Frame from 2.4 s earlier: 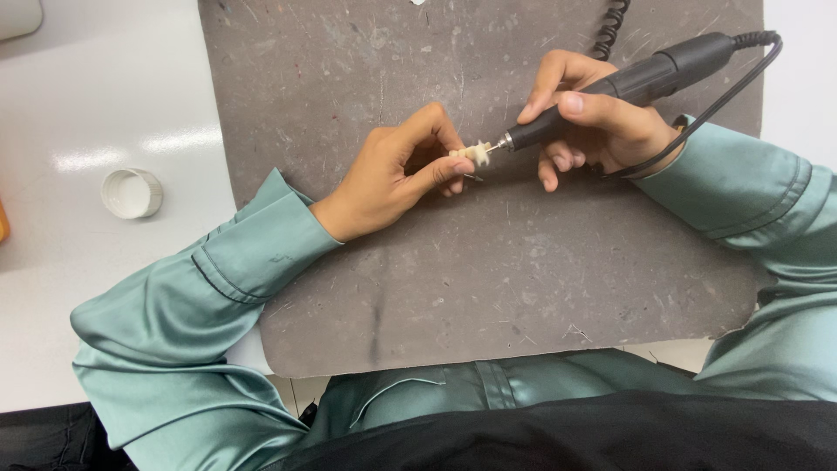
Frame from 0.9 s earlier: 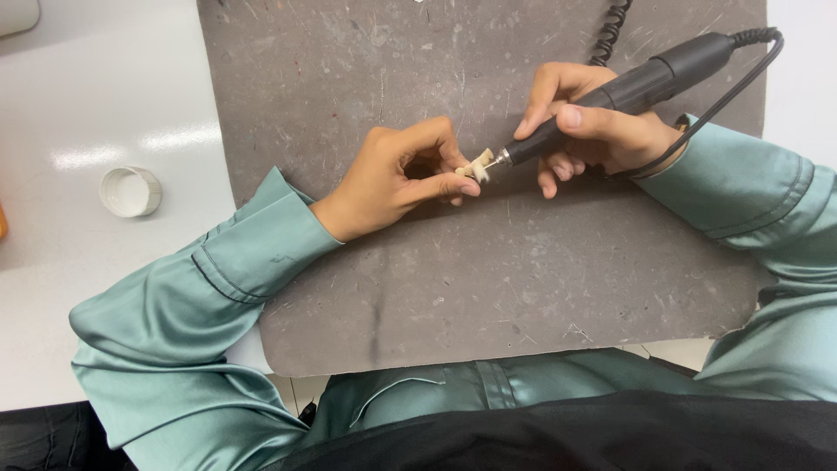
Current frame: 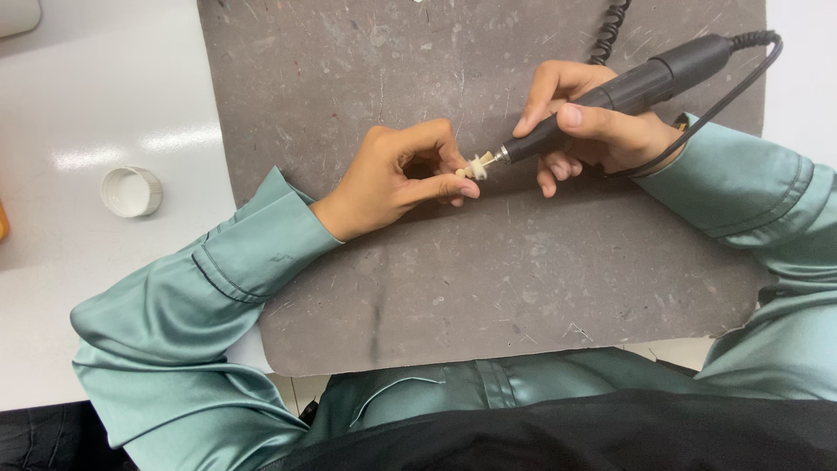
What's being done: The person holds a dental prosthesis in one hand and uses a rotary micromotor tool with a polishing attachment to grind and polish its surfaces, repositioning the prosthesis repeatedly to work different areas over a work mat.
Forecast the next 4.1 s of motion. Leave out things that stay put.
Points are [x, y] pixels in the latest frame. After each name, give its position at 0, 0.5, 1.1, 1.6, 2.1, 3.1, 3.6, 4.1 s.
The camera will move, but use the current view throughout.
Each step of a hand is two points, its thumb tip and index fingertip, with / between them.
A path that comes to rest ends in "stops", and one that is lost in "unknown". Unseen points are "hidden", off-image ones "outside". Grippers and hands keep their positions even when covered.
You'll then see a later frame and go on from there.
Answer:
ivory dental bridge prosthesis: [475, 166] [481, 171] [474, 165] [468, 165] [459, 134] [456, 134] [477, 146] [473, 141]
black rotary micromotor polishing handpiece: [616, 97] [618, 94] [617, 100] [620, 92] [622, 89] [622, 90] [620, 118] [622, 101]
left hand: [469, 188]/[448, 177] [471, 192]/[452, 179] [469, 183]/[452, 175] [468, 178]/[449, 172] [451, 140]/[447, 135] [460, 154]/[456, 114] [466, 159]/[490, 128] [464, 153]/[474, 135]
right hand: [553, 112]/[520, 133] [560, 105]/[522, 124] [559, 113]/[523, 130] [562, 106]/[525, 128] [600, 78]/[542, 96] [591, 86]/[536, 99] [545, 177]/[533, 141] [542, 138]/[514, 110]

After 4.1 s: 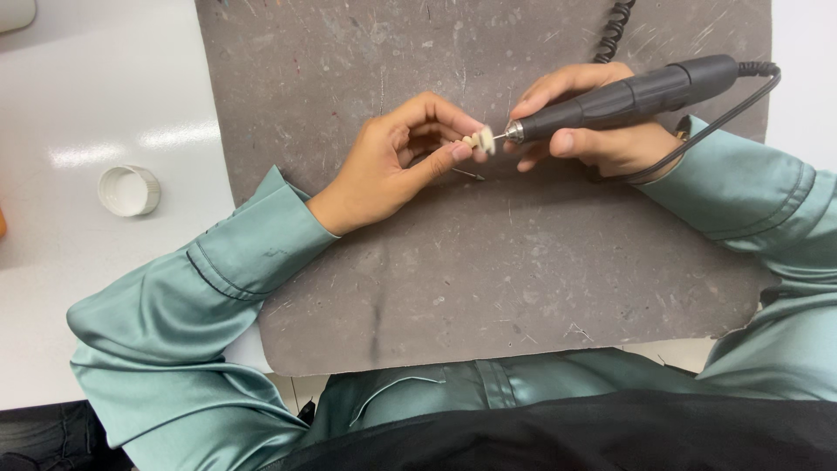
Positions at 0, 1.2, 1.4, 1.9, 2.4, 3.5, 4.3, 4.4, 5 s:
ivory dental bridge prosthesis: [472, 141] [476, 148] [477, 147] [479, 167] [480, 190] [474, 167] [477, 172] stops
black rotary micromotor polishing handpiece: [621, 101] [634, 97] [636, 97] [634, 123] [627, 134] [621, 113] stops
left hand: [463, 153]/[474, 135] [466, 157]/[472, 144] [465, 157]/[473, 144] [466, 177]/[467, 162] [470, 205]/[471, 183] [461, 177]/[463, 166] [467, 188]/[454, 178] [467, 188]/[453, 178] [466, 190]/[452, 186]
right hand: [541, 138]/[513, 109] [539, 133]/[532, 109] [543, 134]/[537, 110] [553, 164]/[547, 141] [555, 174]/[543, 153] [551, 146]/[539, 127] [554, 150]/[543, 131] [553, 151]/[542, 131] [548, 157]/[544, 132]

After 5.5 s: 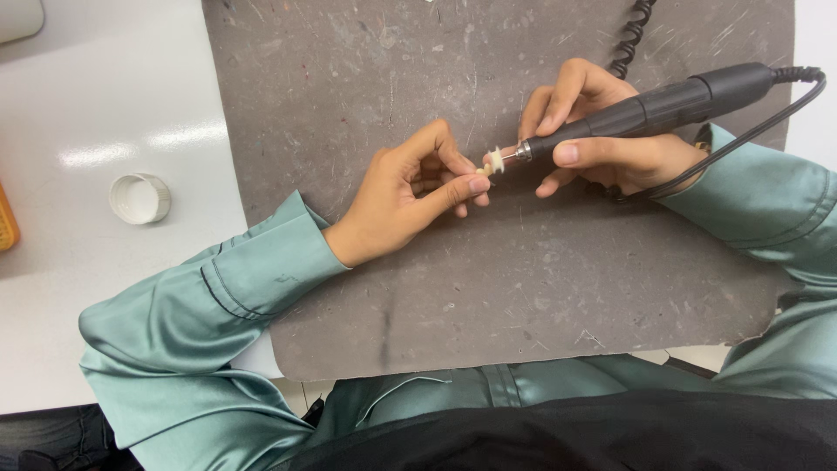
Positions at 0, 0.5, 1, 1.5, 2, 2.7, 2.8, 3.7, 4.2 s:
left hand: [477, 185]/[459, 182] [473, 179]/[460, 173] [473, 176]/[459, 171] [472, 174]/[460, 169] [474, 173]/[467, 162] [474, 172]/[476, 158] [474, 172]/[475, 161] stops
right hand: [557, 153]/[553, 127] [563, 136]/[553, 115] [561, 147]/[556, 121] [560, 154]/[558, 129] [563, 156]/[561, 131] [567, 142]/[563, 115] [566, 144]/[562, 117] [560, 163]/[557, 137] [559, 163]/[557, 136]

